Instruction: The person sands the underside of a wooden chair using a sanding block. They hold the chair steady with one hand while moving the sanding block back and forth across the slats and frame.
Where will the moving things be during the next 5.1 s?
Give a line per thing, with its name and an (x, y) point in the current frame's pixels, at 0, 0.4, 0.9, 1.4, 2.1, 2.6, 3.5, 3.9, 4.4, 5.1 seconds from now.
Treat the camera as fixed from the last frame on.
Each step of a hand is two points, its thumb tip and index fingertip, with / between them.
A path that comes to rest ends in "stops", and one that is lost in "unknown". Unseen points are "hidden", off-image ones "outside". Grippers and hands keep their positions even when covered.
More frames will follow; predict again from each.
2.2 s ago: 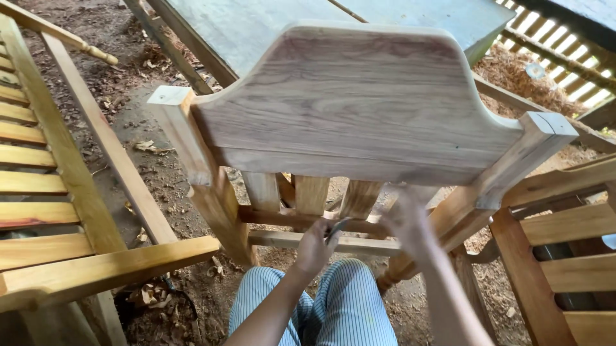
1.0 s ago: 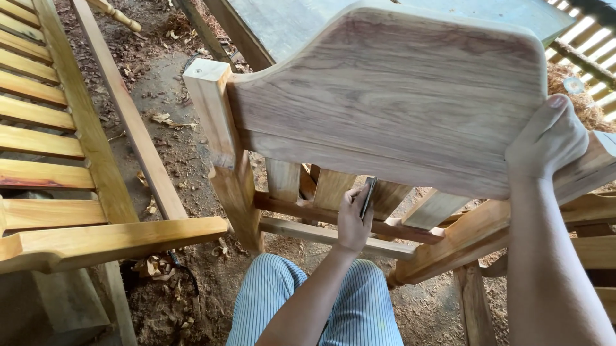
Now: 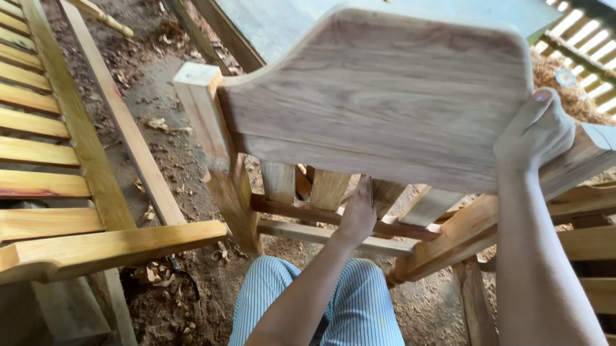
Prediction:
right hand: (547, 102)/(523, 116) (549, 95)/(523, 117) (555, 96)/(526, 111) (555, 97)/(528, 114) (556, 94)/(529, 111) (550, 98)/(523, 112) (554, 97)/(526, 115) (546, 96)/(521, 118) (549, 92)/(520, 100) (546, 94)/(518, 111)

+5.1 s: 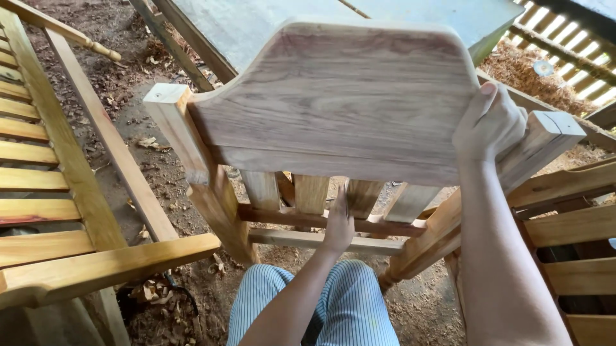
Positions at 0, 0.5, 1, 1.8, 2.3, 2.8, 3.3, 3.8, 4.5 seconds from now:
dark sanding block: (346, 201) (345, 206) (344, 206) (327, 237) (339, 213) (340, 203) (337, 211) (333, 211) (338, 203)
left hand: (349, 210)/(342, 182) (350, 216)/(340, 186) (351, 215)/(340, 189) (327, 243)/(333, 227) (330, 223)/(335, 200) (335, 215)/(334, 195) (325, 232)/(331, 197) (325, 229)/(331, 206) (334, 221)/(334, 204)

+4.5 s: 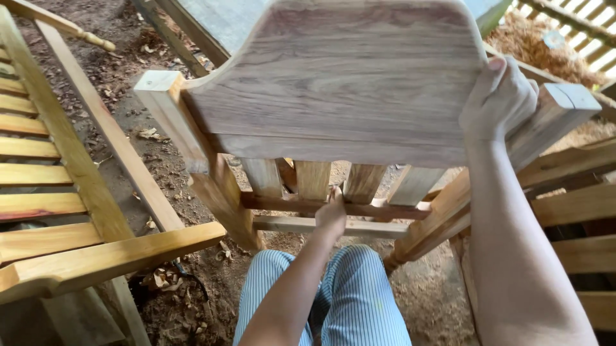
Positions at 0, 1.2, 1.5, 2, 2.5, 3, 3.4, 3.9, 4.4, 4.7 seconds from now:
dark sanding block: (340, 194) (338, 193) (343, 208) (340, 195) (336, 195) (337, 198) (344, 203) (345, 205) (345, 202) (351, 186)
left hand: (337, 212)/(336, 195) (336, 202)/(334, 192) (345, 220)/(337, 197) (343, 203)/(338, 184) (337, 202)/(334, 198) (334, 217)/(334, 195) (345, 215)/(339, 194) (347, 213)/(339, 190) (348, 213)/(341, 185) (354, 190)/(342, 164)

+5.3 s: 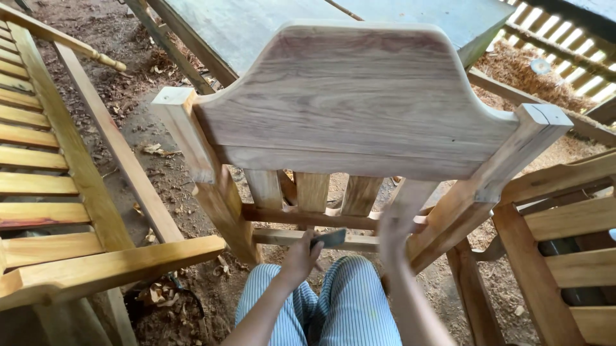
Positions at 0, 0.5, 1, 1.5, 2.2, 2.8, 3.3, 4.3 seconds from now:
dark sanding block: (330, 238) (333, 235) (328, 185) (325, 190) stops
unfinished wooden chair with curved top: (348, 158) (348, 158) (349, 154) (350, 156) (341, 159) (333, 155) (343, 156) (344, 149)
left hand: (323, 243)/(319, 240) (301, 200)/(305, 194) (241, 83)/(219, 80) (233, 93)/(223, 102) (229, 98)/(217, 97) (228, 102)/(218, 102) (221, 101)/(216, 105) (216, 98)/(208, 104)
right hand: (384, 210)/(388, 211) (325, 237)/(328, 238) (325, 191)/(334, 173) (317, 199)/(326, 185) (315, 201)/(331, 179) (305, 197)/(328, 176) (309, 207)/(328, 183) (313, 198)/(325, 179)

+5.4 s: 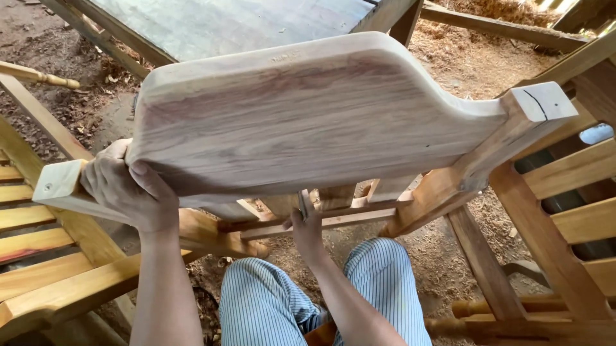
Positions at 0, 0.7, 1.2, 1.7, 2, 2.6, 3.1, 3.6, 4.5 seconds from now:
dark sanding block: (303, 205) (302, 202) (300, 215) (309, 217) (311, 224) (308, 224) (304, 208) (305, 217) (307, 217)
unfinished wooden chair with curved top: (311, 170) (306, 170) (306, 177) (301, 177) (299, 179) (293, 180) (284, 176) (291, 179) (299, 178)
left hand: (133, 164)/(133, 160) (131, 167)/(129, 160) (134, 168)/(135, 162) (134, 168)/(134, 163) (136, 167)/(132, 155) (128, 168)/(126, 162) (119, 171)/(119, 159) (133, 161)/(124, 153) (127, 166)/(128, 150)
right hand: (294, 208)/(291, 195) (286, 204)/(295, 182) (285, 227)/(312, 196) (304, 228)/(316, 211) (307, 227)/(320, 209) (321, 237)/(311, 212) (313, 215)/(310, 194) (312, 230)/(313, 205) (302, 232)/(318, 211)

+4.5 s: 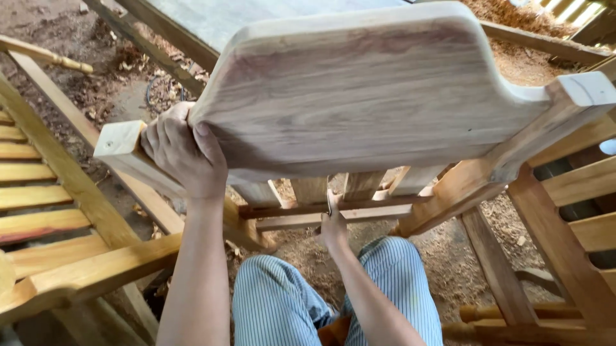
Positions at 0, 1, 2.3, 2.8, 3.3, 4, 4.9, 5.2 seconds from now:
dark sanding block: (329, 204) (329, 198) (329, 200) (328, 206) (329, 202) (329, 193) (338, 214) (403, 151)
unfinished wooden chair with curved top: (345, 155) (341, 156) (343, 155) (340, 157) (339, 155) (344, 158) (337, 159) (339, 166)
left hand: (193, 126)/(189, 114) (195, 121)/(186, 116) (197, 125)/(184, 117) (198, 122)/(186, 120) (195, 120)/(184, 111) (197, 123)/(187, 119) (195, 123)/(186, 121) (197, 125)/(187, 128)
right hand: (324, 217)/(339, 199) (339, 203)/(337, 185) (328, 208)/(339, 199) (336, 223)/(334, 200) (341, 217)/(336, 194) (322, 204)/(334, 181) (345, 226)/(347, 218) (371, 142)/(390, 144)

